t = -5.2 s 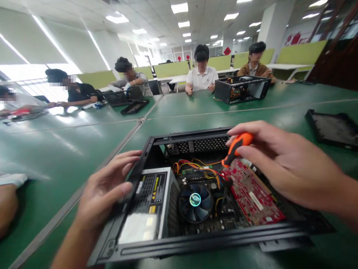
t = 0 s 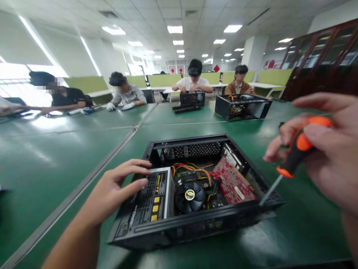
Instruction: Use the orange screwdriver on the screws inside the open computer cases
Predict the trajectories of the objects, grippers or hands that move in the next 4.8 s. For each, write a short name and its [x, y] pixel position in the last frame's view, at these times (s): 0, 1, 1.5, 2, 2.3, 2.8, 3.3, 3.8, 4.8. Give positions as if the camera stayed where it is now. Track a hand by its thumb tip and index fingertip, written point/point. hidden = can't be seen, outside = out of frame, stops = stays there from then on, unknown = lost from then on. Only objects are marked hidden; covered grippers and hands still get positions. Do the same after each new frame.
orange and black screwdriver: hidden [239, 201] [198, 192] [142, 173] [136, 175] [234, 188] [231, 181] [223, 190] [223, 189]
open computer case with black fan and red card: [193, 191] [168, 201] [131, 189] [89, 165] [74, 159] [67, 169] stops
left hand: [148, 182]/[152, 178] [184, 186]/[177, 182] [150, 169]/[146, 167] [137, 148]/[125, 158] [124, 147]/[106, 143] [155, 157]/[147, 145] [210, 184]/[208, 185] [215, 194]/[219, 189] [212, 198]/[215, 193]

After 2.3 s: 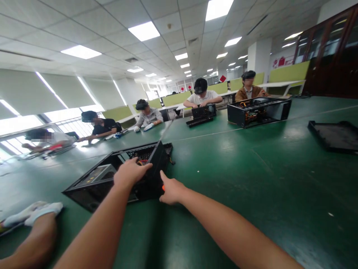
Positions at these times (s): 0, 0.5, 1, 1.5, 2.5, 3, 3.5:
orange and black screwdriver: [163, 188] [267, 201] [261, 192] [253, 203] stops
open computer case with black fan and red card: [119, 176] [122, 186] stops
left hand: [151, 162]/[137, 161] [178, 171]/[170, 159] [237, 197]/[235, 197] [244, 209]/[248, 203] [242, 213]/[244, 207] [242, 214]/[245, 208] [243, 214]/[245, 212]
right hand: [159, 201]/[162, 172] [244, 194]/[246, 198] [248, 202]/[250, 201] [242, 215]/[234, 207] [248, 219]/[239, 208] stops

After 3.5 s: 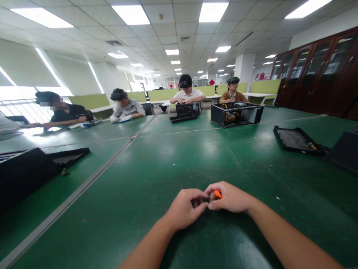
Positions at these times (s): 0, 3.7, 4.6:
orange and black screwdriver: [218, 194] outside [313, 223]
open computer case with white-labelled power supply: hidden [268, 188] [188, 191]
teal CPU cooling fan: hidden [277, 147] [212, 153]
left hand: [208, 205]/[210, 203] [221, 163]/[214, 174] [202, 160]/[219, 147]
right hand: [211, 209]/[205, 201] outside [300, 213]/[284, 201]

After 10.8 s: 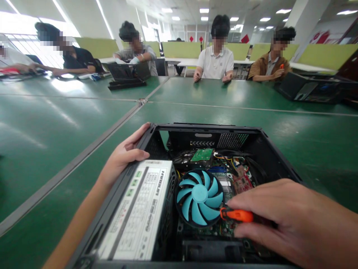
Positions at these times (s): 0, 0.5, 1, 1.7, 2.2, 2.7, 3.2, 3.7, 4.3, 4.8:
orange and black screwdriver: [236, 215] hidden hidden [179, 211] [179, 163] [184, 156] hidden [331, 250] [135, 189] [252, 221]
open computer case with white-labelled power supply: [193, 198] [193, 198] [193, 198] [193, 198] [193, 198] [193, 198] [193, 198] [199, 197] [76, 144] [48, 138]
left hand: [151, 153]/[149, 125] [149, 155]/[149, 126] [147, 158]/[148, 128] [146, 159]/[148, 127] [148, 158]/[149, 127] [147, 156]/[148, 126] [183, 174]/[180, 147] [220, 199]/[209, 195] [144, 140]/[120, 139] [176, 154]/[174, 131]

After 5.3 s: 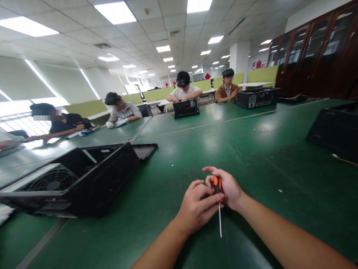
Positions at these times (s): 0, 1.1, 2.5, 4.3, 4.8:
orange and black screwdriver: [219, 193] [196, 187] hidden [304, 158] [293, 154]
open computer case with blue motherboard and orange cables: [336, 133] [336, 133] [235, 189] [228, 195] [228, 195]
left hand: [218, 206]/[223, 196] [192, 183]/[195, 184] [158, 167]/[160, 182] [184, 160]/[176, 159] [177, 175]/[174, 167]
right hand: [213, 172]/[205, 172] [196, 200]/[196, 193] unknown

